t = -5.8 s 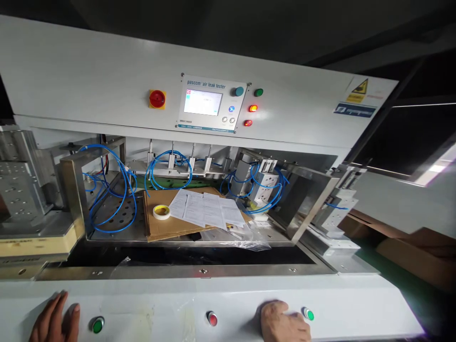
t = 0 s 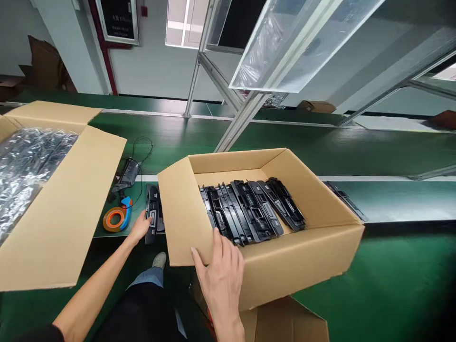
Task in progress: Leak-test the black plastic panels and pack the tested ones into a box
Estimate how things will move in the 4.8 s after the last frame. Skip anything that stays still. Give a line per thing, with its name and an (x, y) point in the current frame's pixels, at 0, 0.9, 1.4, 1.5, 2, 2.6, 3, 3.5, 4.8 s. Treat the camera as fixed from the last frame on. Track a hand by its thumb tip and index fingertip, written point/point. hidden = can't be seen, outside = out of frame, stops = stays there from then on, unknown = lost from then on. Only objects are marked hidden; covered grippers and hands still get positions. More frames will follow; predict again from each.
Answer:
black plastic panel: (151, 214) hidden hidden hidden (147, 207) (144, 204) stops
black plastic panel: (210, 213) (210, 213) (210, 213) (210, 213) (209, 219) (241, 214) (254, 229) (250, 227) (226, 289)
right hand: (196, 245)/(214, 227) (206, 253)/(209, 229) (222, 225)/(216, 215) (218, 223)/(215, 214) (203, 220)/(205, 216) (243, 211)/(229, 208) (256, 238)/(236, 231) (250, 237)/(229, 227) (229, 282)/(206, 268)

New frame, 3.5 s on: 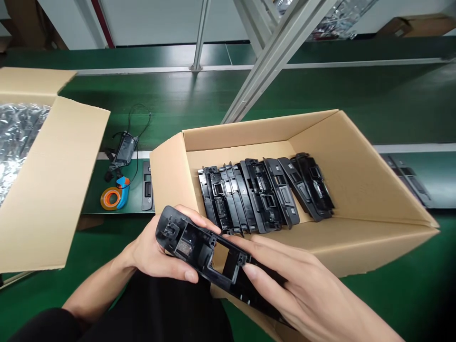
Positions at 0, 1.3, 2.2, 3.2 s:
black plastic panel: (227, 265) outside outside hidden
left hand: (194, 298)/(203, 224) outside/(155, 293) outside unknown
right hand: (238, 257)/(215, 234) (197, 310)/(176, 282) outside unknown

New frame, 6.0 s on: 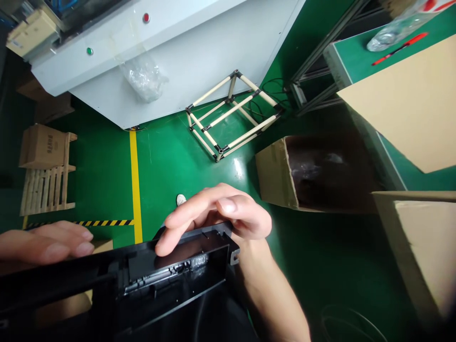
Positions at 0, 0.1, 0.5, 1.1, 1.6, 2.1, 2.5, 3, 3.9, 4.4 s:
black plastic panel: (107, 285) (106, 287) (101, 292) (103, 211) (102, 182) (103, 148) (98, 93) (79, 66) (20, 24) (23, 19)
right hand: (220, 199)/(170, 221) (221, 200)/(170, 223) (223, 212)/(166, 229) (166, 204)/(156, 187) (127, 189)/(133, 177) (116, 158)/(127, 157) (113, 97)/(111, 93) (81, 64)/(79, 55) (33, 30)/(7, 0) (33, 24)/outside

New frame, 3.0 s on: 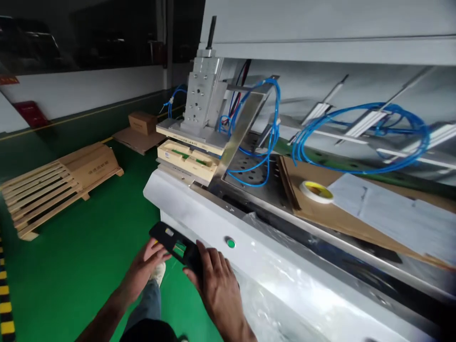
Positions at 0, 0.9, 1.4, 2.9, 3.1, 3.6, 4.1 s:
black plastic panel: (180, 248) (171, 156) (178, 160) (177, 164) (188, 162) (194, 158) hidden
left hand: (161, 248)/(166, 237) (157, 180)/(163, 181) (163, 165)/(169, 166) (158, 167)/(163, 172) (167, 193)/(169, 191) (170, 223)/(177, 209) (169, 224)/(176, 212)
right hand: (185, 266)/(194, 240) (175, 168)/(184, 142) (182, 170)/(192, 144) (182, 171)/(188, 146) (187, 168)/(190, 153) (193, 159)/(198, 154) unknown

